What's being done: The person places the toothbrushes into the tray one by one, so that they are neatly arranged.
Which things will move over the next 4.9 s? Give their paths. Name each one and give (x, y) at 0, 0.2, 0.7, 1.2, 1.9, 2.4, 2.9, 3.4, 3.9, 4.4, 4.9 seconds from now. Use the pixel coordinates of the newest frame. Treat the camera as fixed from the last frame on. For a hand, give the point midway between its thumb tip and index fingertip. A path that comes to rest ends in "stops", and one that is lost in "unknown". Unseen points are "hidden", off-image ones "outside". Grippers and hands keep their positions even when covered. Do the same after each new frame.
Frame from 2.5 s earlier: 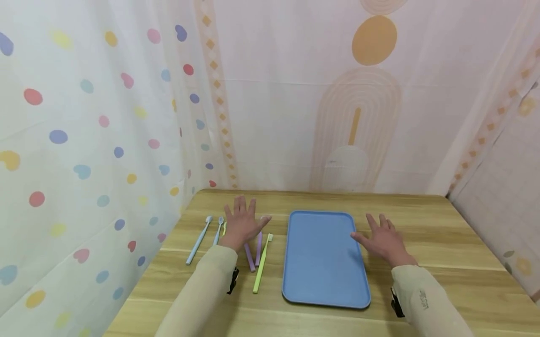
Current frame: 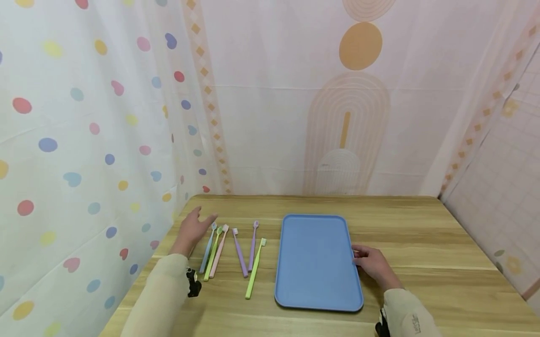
light blue toothbrush: hidden (191, 247) (191, 247) (191, 247) (191, 247) (192, 246) (192, 246) (192, 244) (192, 244) (190, 243) (193, 230)
left hand: (197, 209) (191, 212) (182, 216) (177, 224) (178, 235) (181, 239) (183, 240) (183, 241) (184, 242) (182, 242) (184, 232)

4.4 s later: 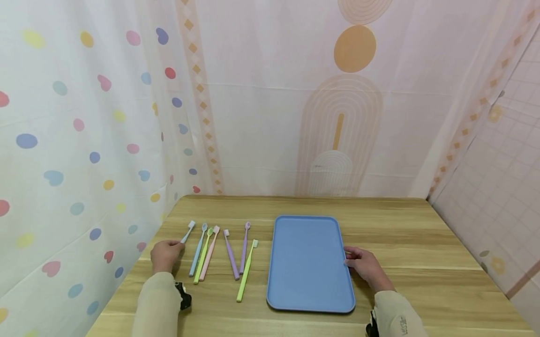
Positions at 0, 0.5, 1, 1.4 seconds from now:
light blue toothbrush: (180, 245) (183, 232) (197, 222) (216, 218)
left hand: (171, 245) (173, 234) (188, 223) (207, 218)

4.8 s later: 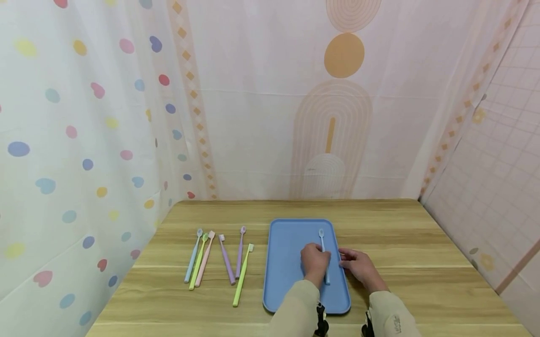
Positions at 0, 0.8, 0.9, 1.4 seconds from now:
left hand: (313, 251) (296, 233) (292, 230) (269, 222)

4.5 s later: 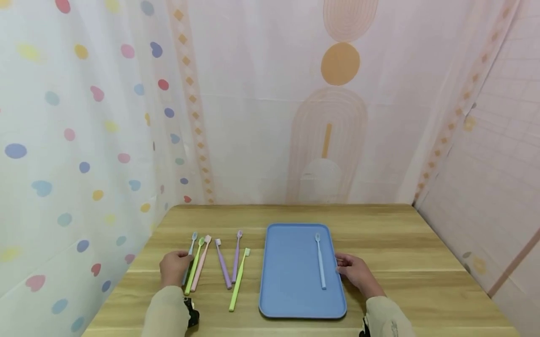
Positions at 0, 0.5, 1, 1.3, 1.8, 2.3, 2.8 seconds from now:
light blue toothbrush: (189, 257) (188, 256) (184, 253) (185, 248) (194, 240) (207, 235) (218, 230)
left hand: (179, 255) (177, 254) (174, 250) (175, 244) (184, 236) (197, 231) (208, 226)

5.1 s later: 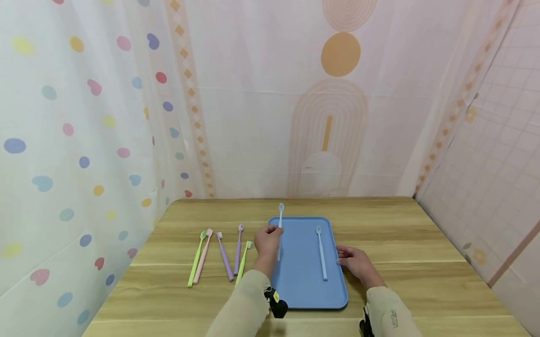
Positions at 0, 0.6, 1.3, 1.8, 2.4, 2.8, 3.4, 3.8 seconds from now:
light blue toothbrush: (279, 231) (295, 240) (307, 248) (312, 251) stops
left hand: (269, 228) (284, 236) (295, 243) (300, 247) (296, 252) (298, 252) (270, 225) (243, 218)

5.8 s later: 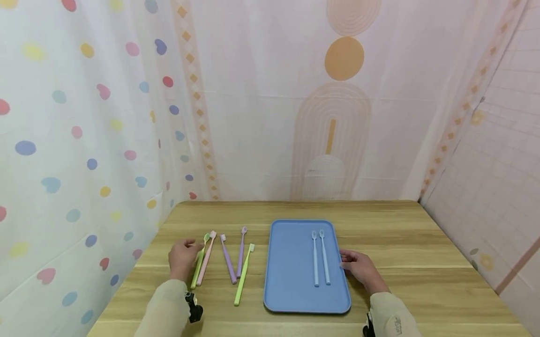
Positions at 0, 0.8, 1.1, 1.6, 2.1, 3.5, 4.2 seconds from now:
lime green toothbrush: (200, 261) (200, 261) (199, 261) (199, 260) (198, 259) (196, 248) (209, 242)
left hand: (188, 243) (189, 251) (188, 252) (189, 253) (189, 253) (186, 245) (199, 238)

